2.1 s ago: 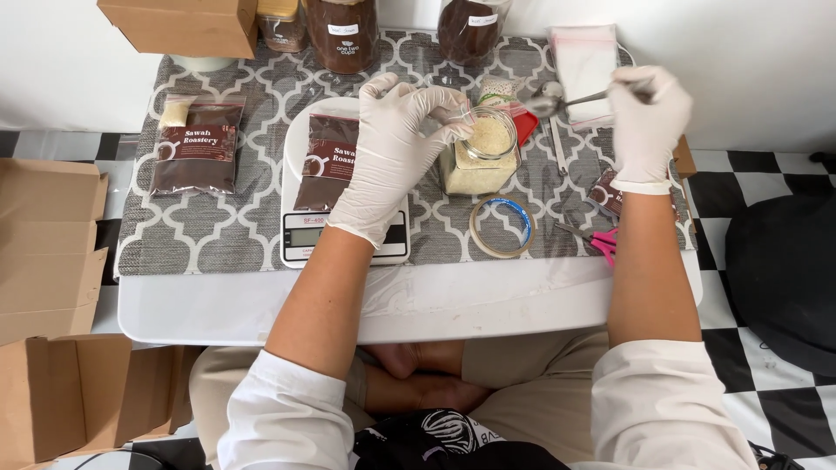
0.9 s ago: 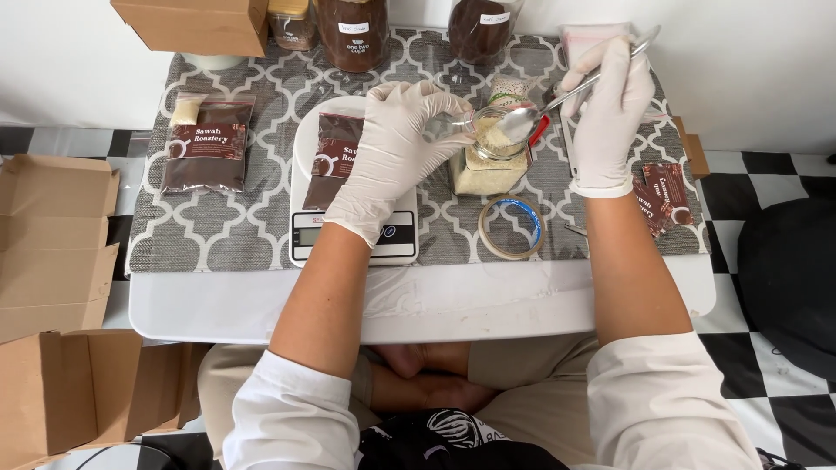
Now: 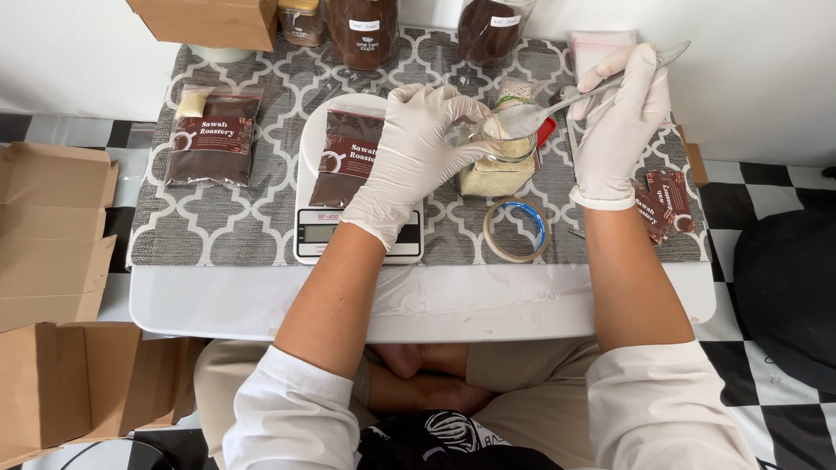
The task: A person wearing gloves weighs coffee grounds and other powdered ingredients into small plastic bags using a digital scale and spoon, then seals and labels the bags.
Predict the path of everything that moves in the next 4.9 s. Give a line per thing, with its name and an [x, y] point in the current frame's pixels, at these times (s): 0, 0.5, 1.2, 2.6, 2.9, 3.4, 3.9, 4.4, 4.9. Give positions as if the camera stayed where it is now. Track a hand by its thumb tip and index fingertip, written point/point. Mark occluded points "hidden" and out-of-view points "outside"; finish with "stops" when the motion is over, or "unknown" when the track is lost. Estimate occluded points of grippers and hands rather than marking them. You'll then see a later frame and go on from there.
metal spoon: [585, 94] [568, 90] [585, 92] [589, 94] [586, 94] [566, 106] [583, 92] [554, 115] [582, 94]
small clear plastic bag: [470, 133] [470, 132] [468, 113] [466, 129] [471, 133] [474, 134] [474, 129] stops
left hand: [501, 149]/[490, 127] [497, 150]/[486, 117] [489, 130]/[479, 102] [490, 140]/[478, 128] [500, 148]/[483, 127] [498, 151]/[488, 121] [502, 146]/[486, 125] [492, 132]/[482, 112] [488, 130]/[481, 116]
right hand: [648, 54]/[608, 74] [604, 48]/[568, 79] [632, 59]/[586, 72] [653, 50]/[608, 69] [653, 55]/[608, 73] [601, 77]/[566, 93] [652, 45]/[605, 64] [582, 94]/[551, 97] [630, 54]/[584, 74]

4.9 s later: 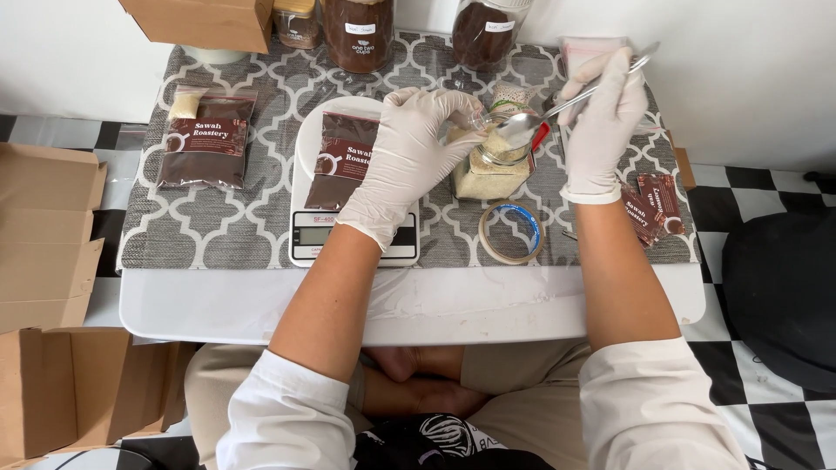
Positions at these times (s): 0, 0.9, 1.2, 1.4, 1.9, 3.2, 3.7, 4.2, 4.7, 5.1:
metal spoon: [576, 98] [590, 98] [593, 95] [581, 96] [578, 96] [590, 93] [577, 106] [587, 92] [550, 107] [584, 95]
left hand: [483, 133]/[477, 118] [482, 144]/[477, 127] [487, 148]/[477, 132] [494, 151]/[481, 125] [489, 148]/[484, 116] [484, 147]/[475, 128] [495, 155]/[480, 133] [490, 147]/[475, 118] [477, 129]/[472, 118] [480, 134]/[471, 121]
right hand: [624, 59]/[578, 78] [651, 52]/[606, 78] [662, 54]/[613, 75] [644, 55]/[594, 78] [629, 58]/[579, 83] [655, 49]/[607, 70] [624, 74]/[579, 92] [652, 56]/[603, 74] [589, 67]/[548, 92] [640, 50]/[595, 75]

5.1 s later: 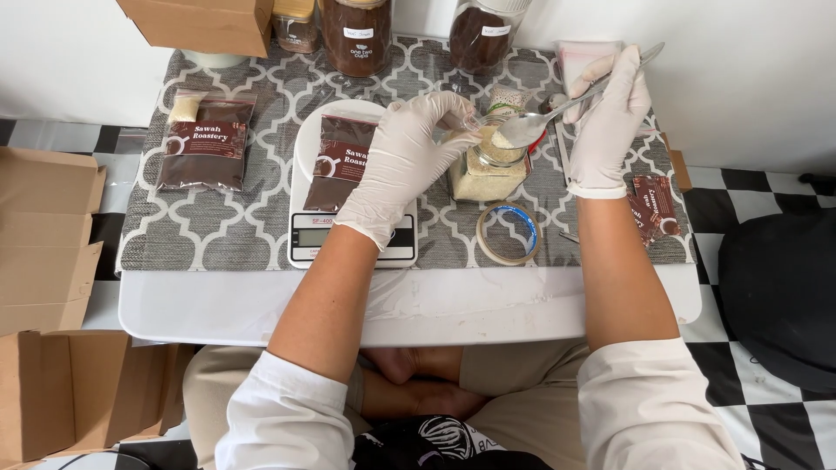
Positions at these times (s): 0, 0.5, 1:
metal spoon: [579, 98] [584, 96] [549, 128]
left hand: [477, 136]/[468, 124] [483, 149]/[478, 136] [489, 153]/[475, 120]
right hand: [633, 54]/[589, 79] [649, 54]/[600, 76] [585, 108]/[552, 116]

